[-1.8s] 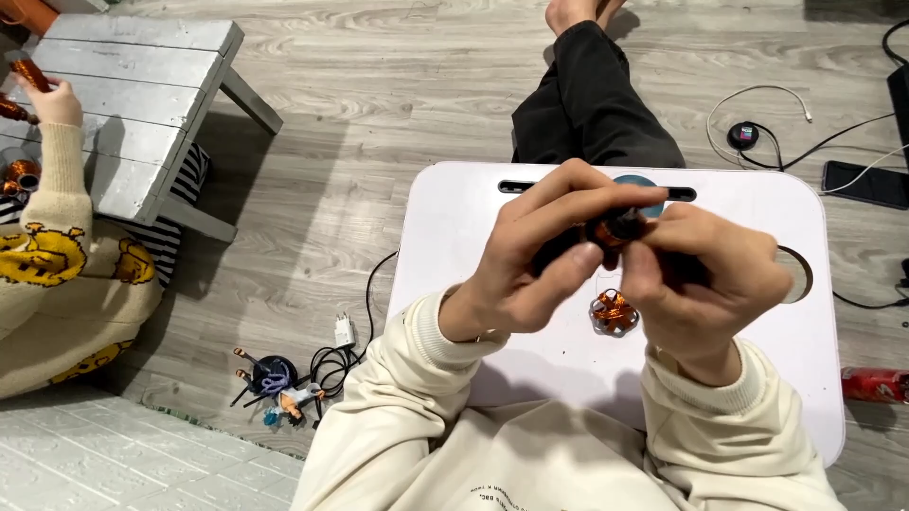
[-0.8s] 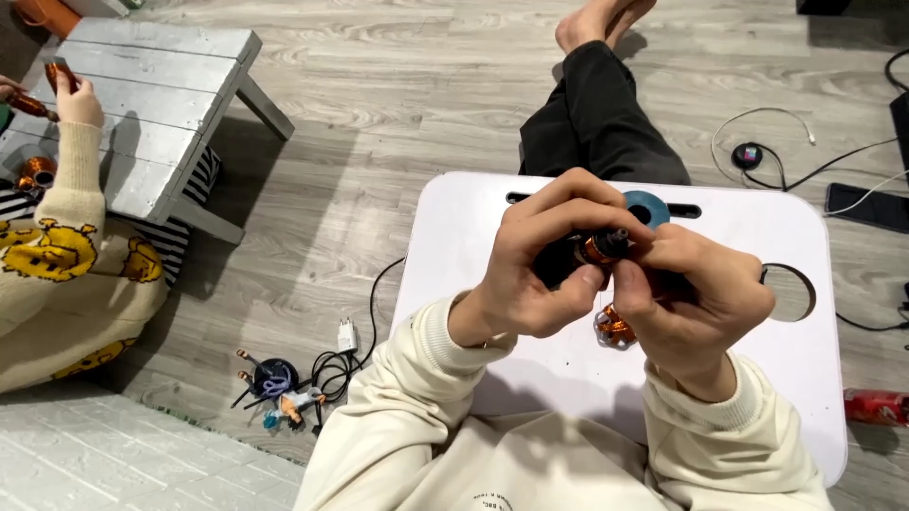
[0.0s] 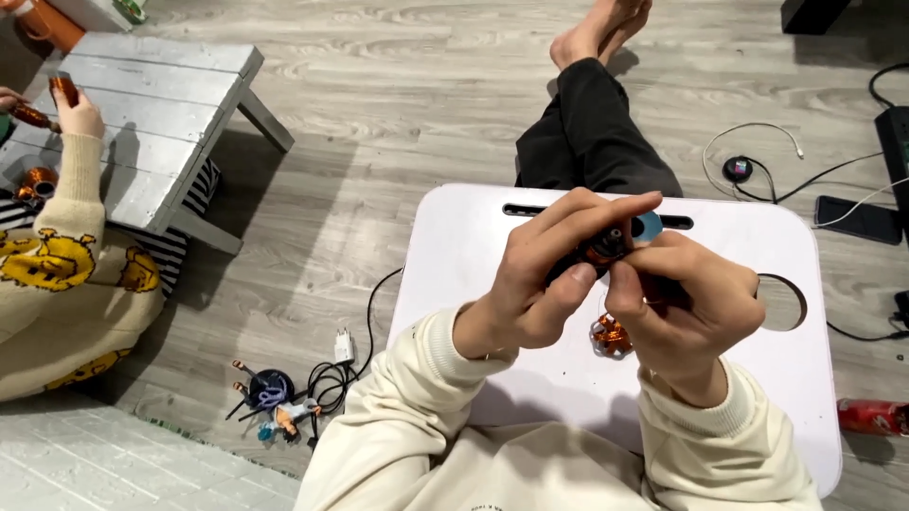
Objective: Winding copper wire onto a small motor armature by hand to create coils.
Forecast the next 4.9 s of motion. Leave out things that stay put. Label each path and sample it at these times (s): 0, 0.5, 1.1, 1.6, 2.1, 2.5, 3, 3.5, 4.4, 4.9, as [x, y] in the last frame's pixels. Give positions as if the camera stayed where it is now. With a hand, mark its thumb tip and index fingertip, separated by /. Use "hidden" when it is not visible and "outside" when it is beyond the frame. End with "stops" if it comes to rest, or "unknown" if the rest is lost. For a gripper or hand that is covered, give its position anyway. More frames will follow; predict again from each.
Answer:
small black motor armature with copper windings: [598, 250] [588, 261] [583, 258] [589, 249] [596, 243] [589, 247] [578, 248] [582, 249] [587, 253] [578, 258]
left hand: [595, 269]/[643, 206] [593, 279]/[639, 234] [586, 283]/[634, 237] [594, 262]/[636, 220] [608, 247]/[648, 202] [600, 272]/[643, 216] [591, 271]/[634, 222] [581, 265]/[633, 223] [590, 271]/[643, 218] [592, 284]/[640, 243]
right hand: [613, 270]/[626, 267] [620, 268]/[624, 265] [609, 272]/[617, 271] [616, 264]/[628, 255] [621, 252]/[634, 257] [614, 261]/[630, 267] [611, 264]/[632, 277] [615, 267]/[635, 274] [621, 268]/[623, 263] [613, 265]/[620, 245]

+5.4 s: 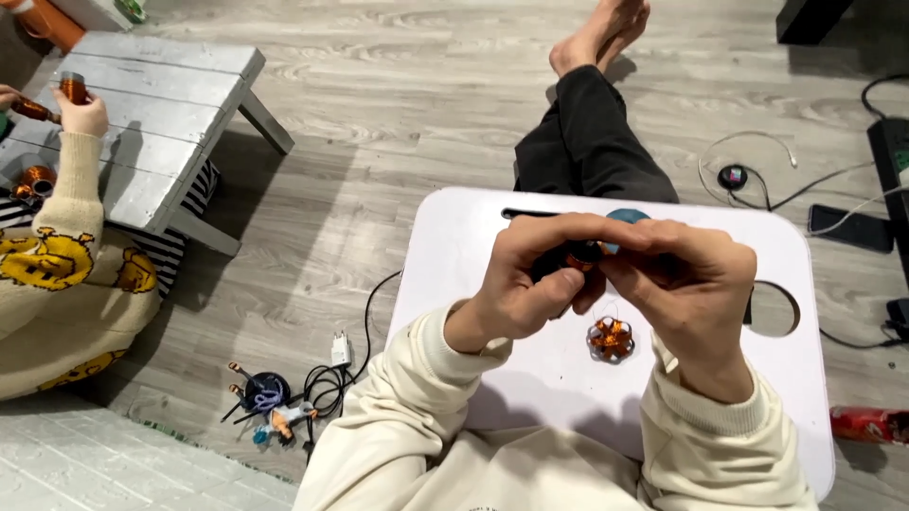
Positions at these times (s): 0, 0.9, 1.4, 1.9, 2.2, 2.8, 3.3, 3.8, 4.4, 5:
small black motor armature with copper windings: [577, 258] [560, 254] [581, 265] [587, 269] [606, 245] [609, 227] [605, 244] [601, 253] [586, 264] [605, 247]
left hand: [580, 278]/[627, 242] [575, 265]/[622, 218] [596, 283]/[647, 231] [608, 285]/[668, 214] [613, 263]/[648, 192] [598, 241]/[610, 205] [609, 266]/[612, 223] [592, 272]/[629, 244] [585, 287]/[612, 262] [593, 261]/[640, 238]
right hand: [608, 274]/[618, 248] [669, 241]/[687, 225] [614, 294]/[619, 270] [609, 287]/[597, 254] [618, 261]/[627, 225] [630, 242]/[656, 218] [628, 262]/[648, 251] [623, 268]/[646, 261] [604, 279]/[625, 274] [624, 263]/[646, 259]

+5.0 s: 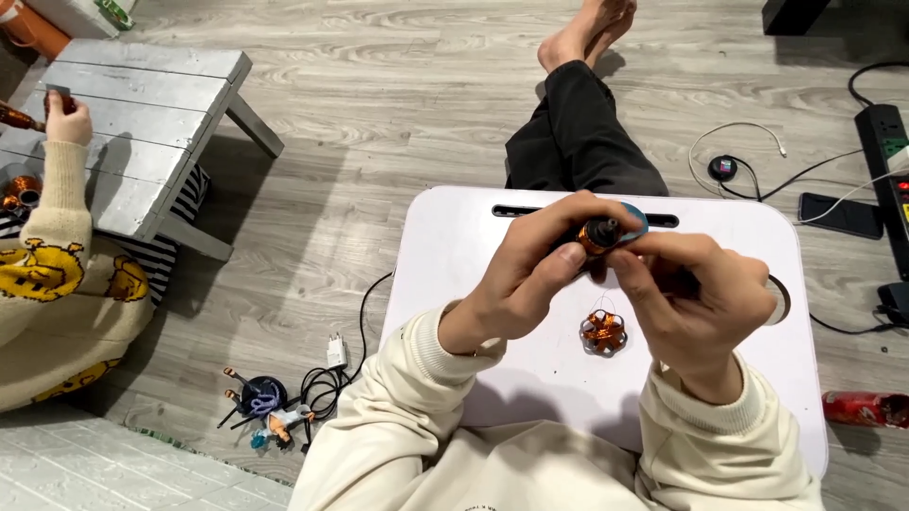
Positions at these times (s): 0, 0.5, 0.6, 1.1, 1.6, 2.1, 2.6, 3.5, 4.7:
small black motor armature with copper windings: [594, 237] [583, 240] [585, 243] [580, 250] [587, 246] [612, 230] [601, 241] [584, 260] [618, 242]
left hand: [581, 252]/[628, 227] [582, 268]/[619, 231] [584, 264]/[625, 235] [587, 275]/[621, 241] [588, 272]/[641, 221] [607, 245]/[646, 192] [613, 277]/[643, 198] [577, 295]/[624, 247] [608, 253]/[640, 211]
right hand: [615, 254]/[636, 248] [598, 262]/[622, 256] [600, 266]/[622, 256] [606, 270]/[619, 263] [612, 265]/[630, 260] [632, 247]/[649, 242] [626, 258]/[644, 255] [613, 270]/[633, 266] [630, 265]/[651, 256]

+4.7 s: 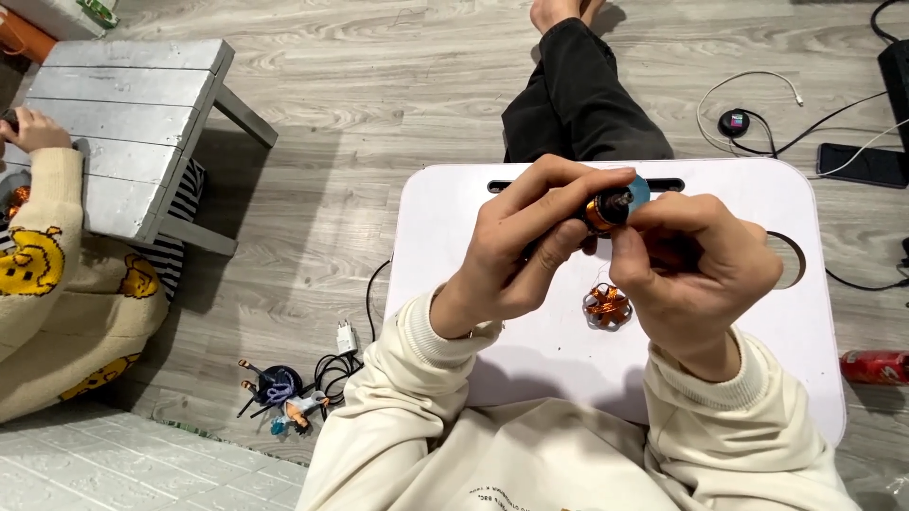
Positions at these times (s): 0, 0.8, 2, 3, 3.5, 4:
small black motor armature with copper windings: [601, 213] [556, 237] [584, 207] [575, 221] [568, 227] [562, 235]
left hand: [588, 225]/[619, 178] [567, 270]/[595, 219] [594, 245]/[619, 172] [578, 248]/[607, 194] [572, 256]/[600, 209] [568, 267]/[599, 219]
right hand: [618, 235]/[638, 224] [592, 249]/[611, 245] [603, 221]/[622, 218] [604, 234]/[623, 229] [602, 242]/[618, 235] [609, 245]/[622, 241]

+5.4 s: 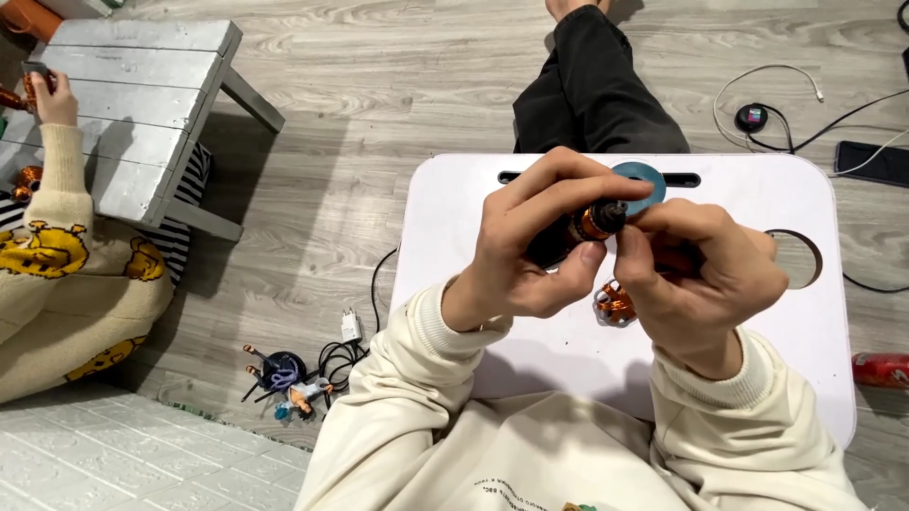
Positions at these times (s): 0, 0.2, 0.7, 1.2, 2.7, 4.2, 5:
small black motor armature with copper windings: [587, 224] [584, 224] [575, 227] [558, 225] [528, 237] [585, 234] [598, 213]
left hand: [597, 258]/[632, 191] [597, 259]/[628, 197] [592, 254]/[611, 215] [566, 253]/[595, 221] [547, 254]/[567, 233] [582, 261]/[630, 199] [606, 250]/[631, 182]
right hand: [623, 229]/[641, 229] [620, 232]/[637, 229] [622, 227]/[638, 218] [624, 201]/[639, 199] [656, 190]/[648, 145] [613, 249]/[627, 236] [627, 231]/[638, 226]

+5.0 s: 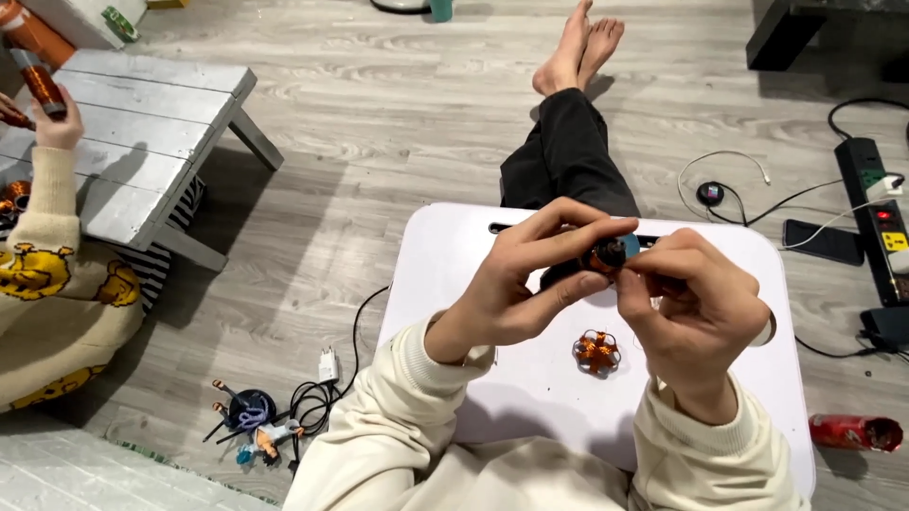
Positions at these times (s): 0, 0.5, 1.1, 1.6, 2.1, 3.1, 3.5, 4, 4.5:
small black motor armature with copper windings: [598, 257] [595, 268] [586, 271] [586, 275] [597, 271] [615, 255] [592, 266] [583, 268] [603, 271]
left hand: [605, 289]/[630, 231] [592, 296]/[637, 242] [578, 300]/[630, 255] [577, 304]/[627, 261] [597, 301]/[646, 227] [606, 273]/[641, 225] [591, 295]/[630, 251] [581, 299]/[623, 258] [609, 300]/[641, 232]
right hand: [620, 276]/[631, 271] [614, 287]/[625, 276] [609, 290]/[620, 274] [607, 295]/[620, 280] [620, 284]/[628, 279] [635, 264]/[645, 263] [617, 278]/[625, 273] [611, 283]/[620, 279] [623, 275]/[634, 269]

